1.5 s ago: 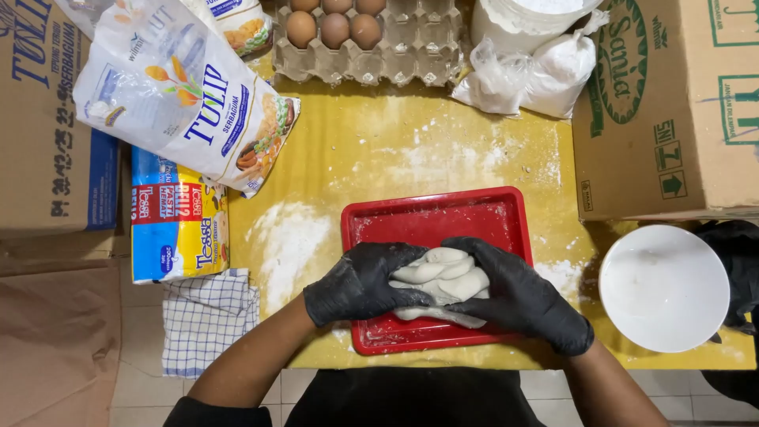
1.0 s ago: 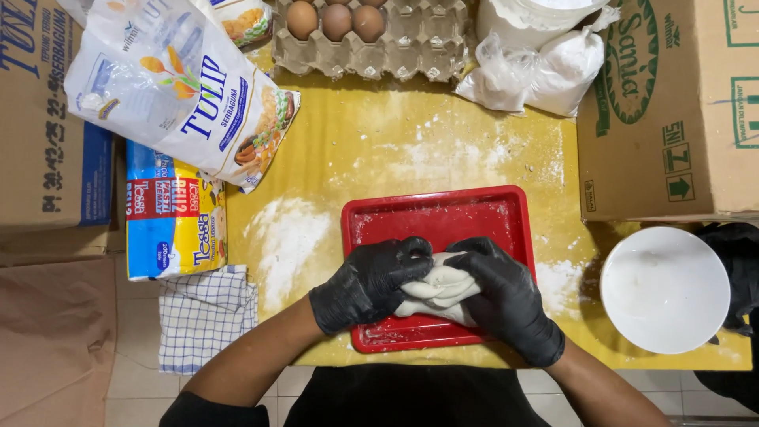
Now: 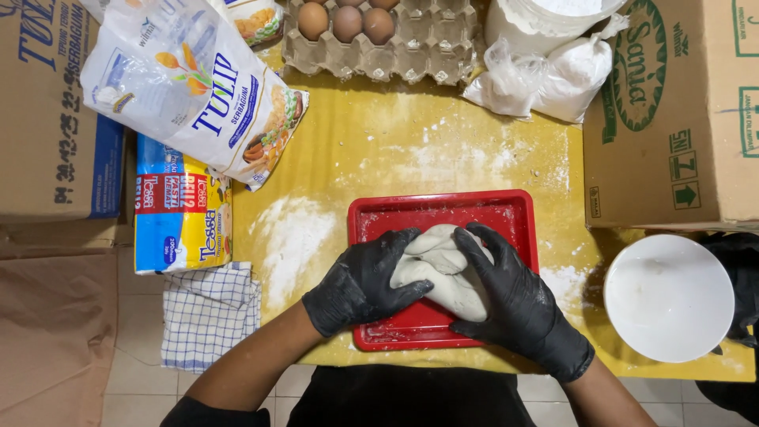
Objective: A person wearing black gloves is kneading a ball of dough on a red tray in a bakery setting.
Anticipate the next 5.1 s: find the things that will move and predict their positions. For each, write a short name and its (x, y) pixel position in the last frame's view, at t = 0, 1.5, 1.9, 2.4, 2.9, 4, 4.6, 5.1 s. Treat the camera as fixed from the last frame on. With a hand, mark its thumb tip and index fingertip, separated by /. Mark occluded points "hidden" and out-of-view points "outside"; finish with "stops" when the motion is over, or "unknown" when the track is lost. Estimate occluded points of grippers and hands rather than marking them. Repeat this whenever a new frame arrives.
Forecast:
white dough ball: (441, 270) (444, 276) (449, 260) (449, 270) (445, 257) (466, 333) (460, 341) (439, 275)
left hand: (426, 286)/(416, 230) (456, 343)/(439, 251) (444, 287)/(438, 229) (439, 308)/(434, 229) (442, 310)/(445, 232) (622, 271)/(571, 200) (434, 297)/(477, 276) (386, 259)/(389, 218)
right hand: (454, 327)/(462, 233) (445, 310)/(452, 243) (454, 295)/(454, 216) (451, 306)/(456, 248) (442, 300)/(450, 230) (502, 307)/(475, 216) (453, 378)/(445, 302) (437, 329)/(437, 313)

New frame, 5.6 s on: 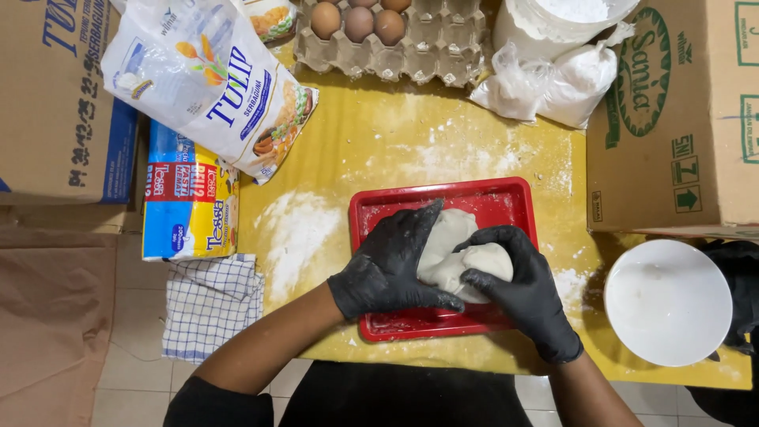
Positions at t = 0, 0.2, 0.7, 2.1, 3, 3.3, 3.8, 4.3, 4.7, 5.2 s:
white dough ball: (463, 259) (462, 242) (450, 237) (451, 242) (443, 266) (439, 261) (451, 253) (454, 248) (449, 250) (454, 229)
red plastic tray: (445, 259) (455, 243) (449, 248) stops
left hand: (458, 313)/(441, 201) (463, 282)/(449, 197) (438, 269)/(444, 198) (431, 250)/(443, 204) (427, 251)/(403, 256) (426, 240)/(416, 212) (452, 299)/(450, 227) (445, 267)/(441, 215) (441, 310)/(448, 228) (451, 246)/(446, 200)
right hand: (468, 272)/(476, 244) (452, 279)/(474, 232) (442, 287)/(456, 202) (465, 265)/(467, 192) (476, 265)/(471, 236) (474, 287)/(468, 251) (449, 292)/(465, 208) (450, 274)/(463, 221) (459, 293)/(462, 223) (447, 259)/(456, 202)

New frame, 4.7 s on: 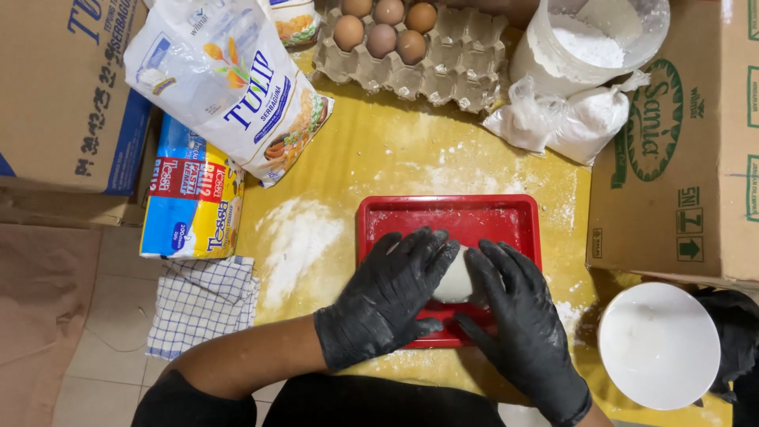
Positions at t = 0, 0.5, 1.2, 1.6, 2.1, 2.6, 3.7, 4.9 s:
white dough ball: (452, 274) (458, 253) (497, 336) (491, 354) (451, 358) (447, 282) (448, 269) (455, 275)
left hand: (438, 333)/(453, 253) (453, 270)/(453, 224) (501, 394)/(512, 295) (481, 394)/(491, 292) (488, 356)/(507, 296) (445, 332)/(444, 267) (431, 300)/(430, 229) (440, 300)/(449, 237)
right hand: (457, 318)/(468, 250) (448, 282)/(462, 226) (580, 316)/(498, 291) (584, 360)/(559, 269) (438, 368)/(446, 295) (441, 304)/(461, 289) (458, 288)/(475, 233) (459, 290)/(468, 250)

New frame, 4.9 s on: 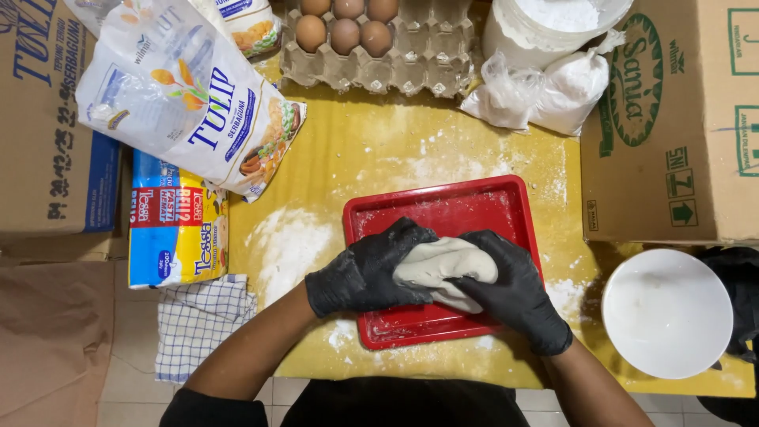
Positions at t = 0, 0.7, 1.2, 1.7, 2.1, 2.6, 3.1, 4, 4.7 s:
left hand: (430, 298)/(433, 232) (429, 270)/(435, 248) (426, 332)/(422, 243) (431, 291)/(422, 226) (421, 277)/(415, 247) (451, 327)/(436, 247) (430, 264)/(420, 264) (390, 271)/(411, 239) (383, 260)/(408, 236)
right hand: (451, 284)/(457, 242) (456, 262)/(454, 242) (471, 317)/(459, 261) (451, 309)/(467, 240) (472, 295)/(476, 259) (448, 321)/(451, 274) (442, 299)/(455, 262) (483, 306)/(471, 256) (492, 301)/(480, 246)

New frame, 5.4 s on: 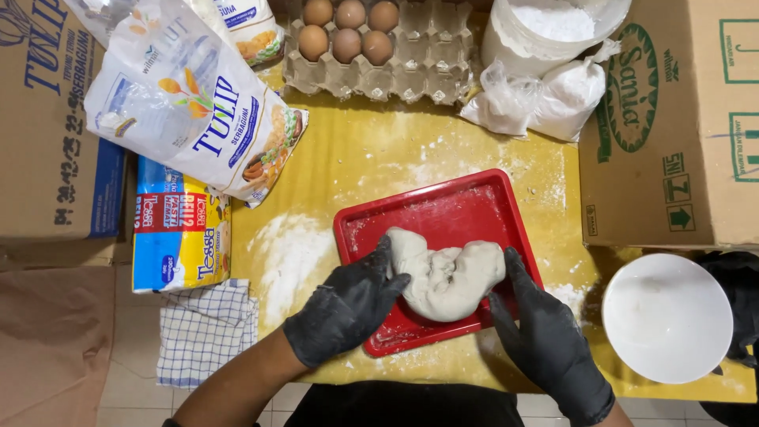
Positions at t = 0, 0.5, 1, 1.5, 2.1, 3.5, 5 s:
left hand: (390, 283)/(395, 254) (444, 287)/(435, 226) (441, 331)/(423, 222) (477, 335)/(448, 223) (443, 303)/(423, 223) (425, 312)/(436, 254) (420, 304)/(426, 241)
right hand: (490, 306)/(511, 251) (467, 293)/(468, 228) (487, 290)/(477, 231) (494, 305)/(465, 253) (469, 297)/(467, 242) (437, 327)/(453, 254) (434, 309)/(438, 225)

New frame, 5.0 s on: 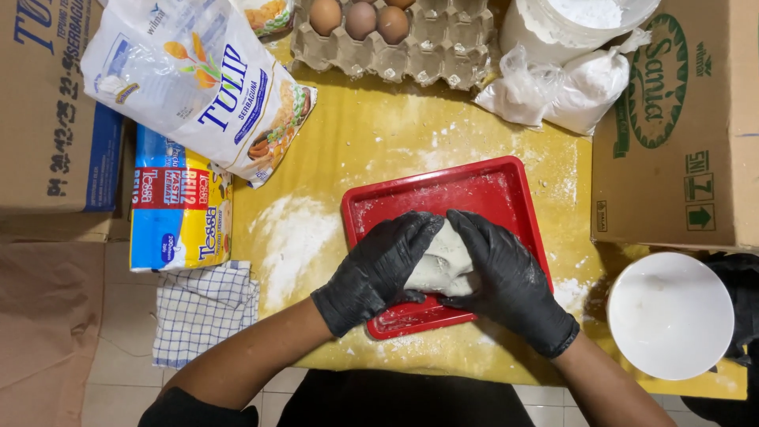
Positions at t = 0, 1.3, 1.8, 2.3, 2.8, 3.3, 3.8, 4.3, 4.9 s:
left hand: (426, 295)/(436, 231) (424, 282)/(408, 241) (422, 283)/(420, 244) (455, 298)/(446, 251) (469, 270)/(441, 253) (434, 318)/(439, 238) (436, 296)/(436, 220) (443, 301)/(434, 250) (453, 323)/(452, 238)
right hand: (441, 301)/(450, 215) (415, 297)/(439, 245) (410, 284)/(436, 267) (446, 303)/(475, 233) (456, 294)/(458, 251) (436, 315)/(444, 235) (436, 292)/(441, 216) (444, 291)/(447, 254) (446, 306)/(463, 233)

